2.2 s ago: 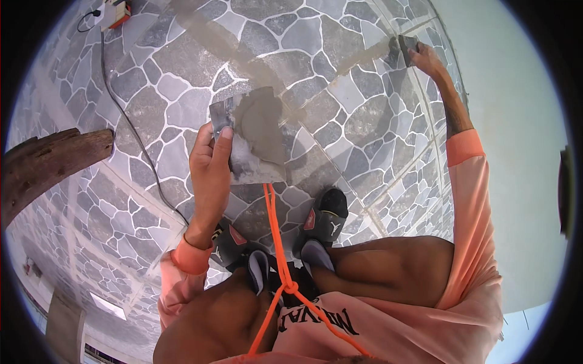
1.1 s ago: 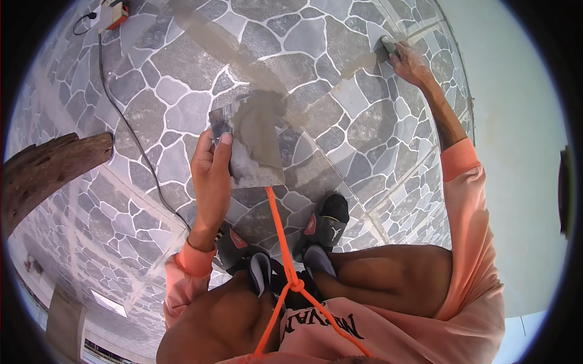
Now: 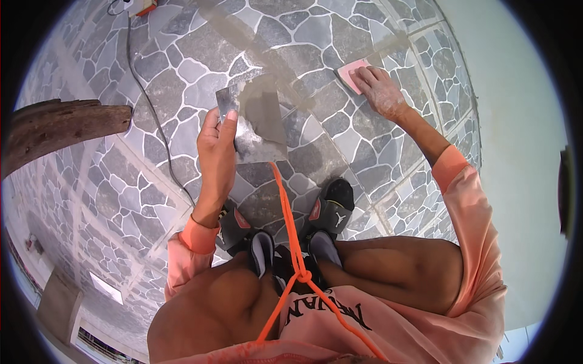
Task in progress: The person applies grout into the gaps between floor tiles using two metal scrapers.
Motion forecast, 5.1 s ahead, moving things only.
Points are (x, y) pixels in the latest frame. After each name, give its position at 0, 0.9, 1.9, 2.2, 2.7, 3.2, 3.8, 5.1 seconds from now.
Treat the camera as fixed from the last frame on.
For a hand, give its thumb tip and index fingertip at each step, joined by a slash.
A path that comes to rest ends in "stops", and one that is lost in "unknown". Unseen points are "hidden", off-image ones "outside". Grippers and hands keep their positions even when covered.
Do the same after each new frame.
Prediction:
wide metal scraper with dark grip: (253, 120) (247, 123) (233, 117) (240, 116) (230, 119) (232, 119) (226, 115) (249, 104)
small pink and gray scraper: (355, 76) (374, 66) (355, 66) (341, 76) (327, 96) (318, 105) (346, 68) (273, 97)
left hand: (230, 114)/(235, 107) (224, 116)/(232, 109) (207, 113)/(214, 104) (215, 111)/(224, 103) (205, 112)/(213, 104) (205, 112)/(213, 105) (203, 110)/(211, 103) (230, 102)/(238, 92)
right hand: (370, 87)/(355, 71) (392, 76)/(378, 62) (376, 80)/(365, 67) (358, 93)/(346, 82) (347, 107)/(335, 97) (333, 121)/(323, 110) (355, 82)/(351, 65) (313, 120)/(271, 98)

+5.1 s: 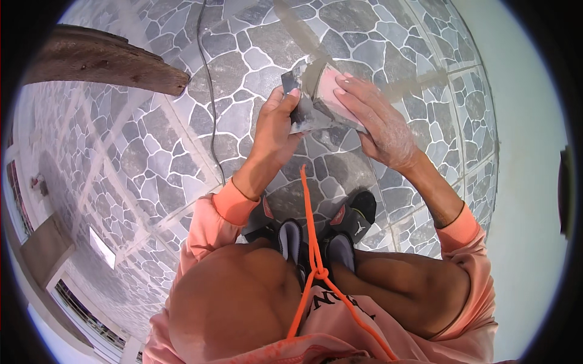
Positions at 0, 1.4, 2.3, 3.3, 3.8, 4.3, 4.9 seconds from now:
wide metal scraper with dark grip: (312, 98) (301, 94) (265, 74) (270, 77) (179, 26) (426, 104) (447, 177)
small pink and gray scraper: (339, 96) (385, 97) (357, 108) (396, 97) (393, 104) (465, 177) (467, 252)
left hand: (297, 91)/(304, 86) (281, 88)/(285, 77) (255, 87)/(246, 76) (245, 77)/(251, 65) outside (459, 33)/(441, 29) (465, 154)/(460, 141)
right hand: (365, 125)/(340, 94) (407, 104)/(387, 79) (379, 103)/(362, 99) (416, 76)/(380, 53) (406, 111)/(379, 80) (428, 192)/(434, 166) (441, 275)/(478, 252)

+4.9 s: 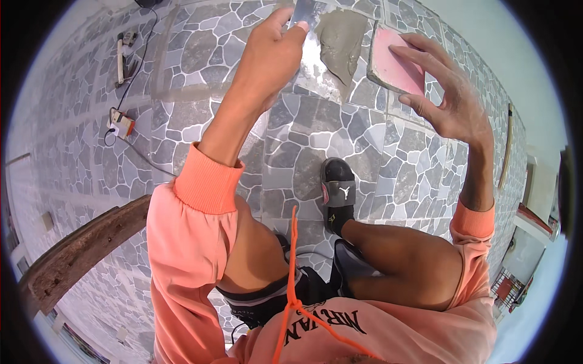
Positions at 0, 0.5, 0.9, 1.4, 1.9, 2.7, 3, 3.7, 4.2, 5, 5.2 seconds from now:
wide metal scraper with dark grip: (328, 50) (315, 65) (300, 65) (251, 29) (253, 35) (247, 45) (252, 49) (286, 54) (283, 58) (280, 64) (288, 64)
small pink and gray scraper: (397, 61) (370, 63) (364, 76) (361, 80) (341, 83) (292, 95) (309, 101) (342, 105) (337, 101) (358, 84) (361, 64)
left hand: (310, 29)/(305, 26) (300, 46)/(294, 33) (281, 46)/(280, 37) (224, 13)/(217, 13) (210, 13)/(220, 18) (197, 16)/(208, 21) (204, 16)/(215, 22) (252, 20)/(262, 31) (254, 38)/(261, 53) (261, 50)/(261, 47) (270, 50)/(275, 50)
right hand: (410, 95)/(402, 50) (391, 96)/(376, 54) (381, 103)/(360, 66) (384, 73)/(359, 74) (342, 91)/(343, 93) (302, 109)/(298, 99) (321, 115)/(318, 106) (351, 119)/(347, 108) (350, 116)/(344, 103) (367, 88)/(357, 83) (367, 78)/(355, 67)

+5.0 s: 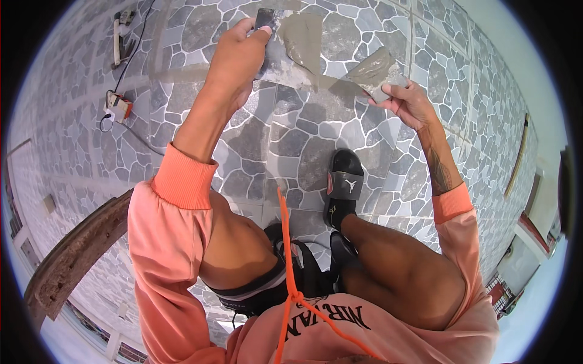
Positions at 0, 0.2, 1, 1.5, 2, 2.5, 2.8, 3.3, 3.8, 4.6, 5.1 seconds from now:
wide metal scraper with dark grip: (290, 47) (299, 48) (289, 39) (278, 48) (253, 50) (295, 73) (317, 72) (318, 73) (286, 52) (192, 65) (180, 72)
small pink and gray scraper: (378, 76) (385, 57) (393, 75) (361, 92) (362, 100) (383, 111) (383, 110) (400, 117) (411, 116) (307, 76) (265, 86)
left hand: (267, 31)/(268, 27) (278, 31)/(285, 31) (260, 21)/(266, 26) (244, 7)/(250, 15) (213, 24)/(221, 21) (279, 48)/(286, 45) (304, 50)/(307, 47) (307, 49)/(311, 47) (268, 29)/(267, 29) (142, 50)/(155, 41) (147, 64)/(156, 56)
right hand: (388, 82)/(377, 73) (391, 74)/(377, 58) (405, 92)/(393, 77) (368, 106)/(366, 90) (366, 109)/(365, 96) (385, 119)/(383, 106) (392, 124)/(389, 107) (407, 131)/(403, 115) (409, 114)/(413, 118) (303, 81)/(312, 78) (275, 83)/(272, 88)

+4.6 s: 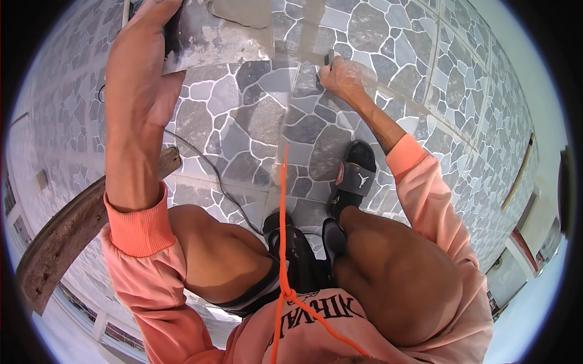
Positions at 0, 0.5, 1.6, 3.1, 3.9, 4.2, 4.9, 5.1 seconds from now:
wide metal scraper with dark grip: (220, 27) (204, 34) (177, 130) (252, 211) (245, 175) (251, 167) (201, 194) (231, 199)
small pink and gray scraper: (330, 62) (288, 66) (354, 97) (312, 82) (271, 147) (263, 162) (273, 173) (271, 176)
left hand: (165, 2)/outside (167, 20)/(177, 14) (144, 122)/(150, 105) (235, 220)/(233, 206) (229, 182)/(228, 171) (234, 174)/(234, 160) (209, 214)/(185, 216) (231, 213)/(210, 218)
right hand: (326, 67)/(335, 65) (300, 64)/(295, 69) (370, 106)/(341, 85) (323, 91)/(313, 67) (288, 161)/(276, 139) (290, 176)/(261, 163) (280, 147)/(262, 167) (271, 149)/(254, 170)

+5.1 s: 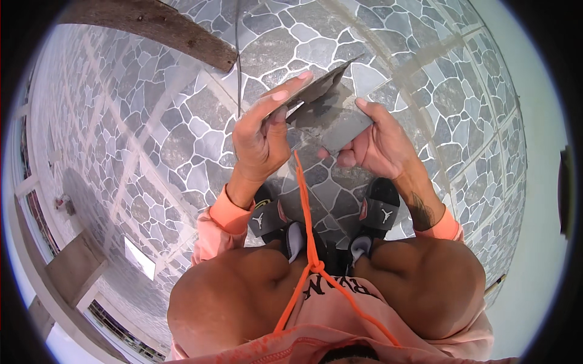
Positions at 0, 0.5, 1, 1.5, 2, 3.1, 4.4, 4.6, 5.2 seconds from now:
wide metal scraper with dark grip: (314, 89) (331, 113) (327, 113) (298, 113) (276, 129) (286, 140) (284, 145) (282, 163) (313, 156)
small pink and gray scraper: (335, 121) (353, 129) (360, 133) (387, 119) (394, 128) (380, 126) (391, 125) stops
left hand: (291, 109)/(276, 86) (298, 121)/(315, 114) (289, 127)/(310, 118) (275, 129)/(283, 114) (265, 121)/(264, 112) (278, 133)/(280, 123) (278, 139)/(275, 129) (276, 158)/(272, 150) (308, 173)/(313, 150)
right hand: (360, 97)/(323, 105) (371, 97)/(333, 101) (384, 103)/(340, 107) (421, 111)/(382, 101) (424, 119)/(392, 113) (408, 117)/(377, 116) (419, 116)/(390, 112) (416, 115)/(387, 109) (419, 116)/(391, 113)

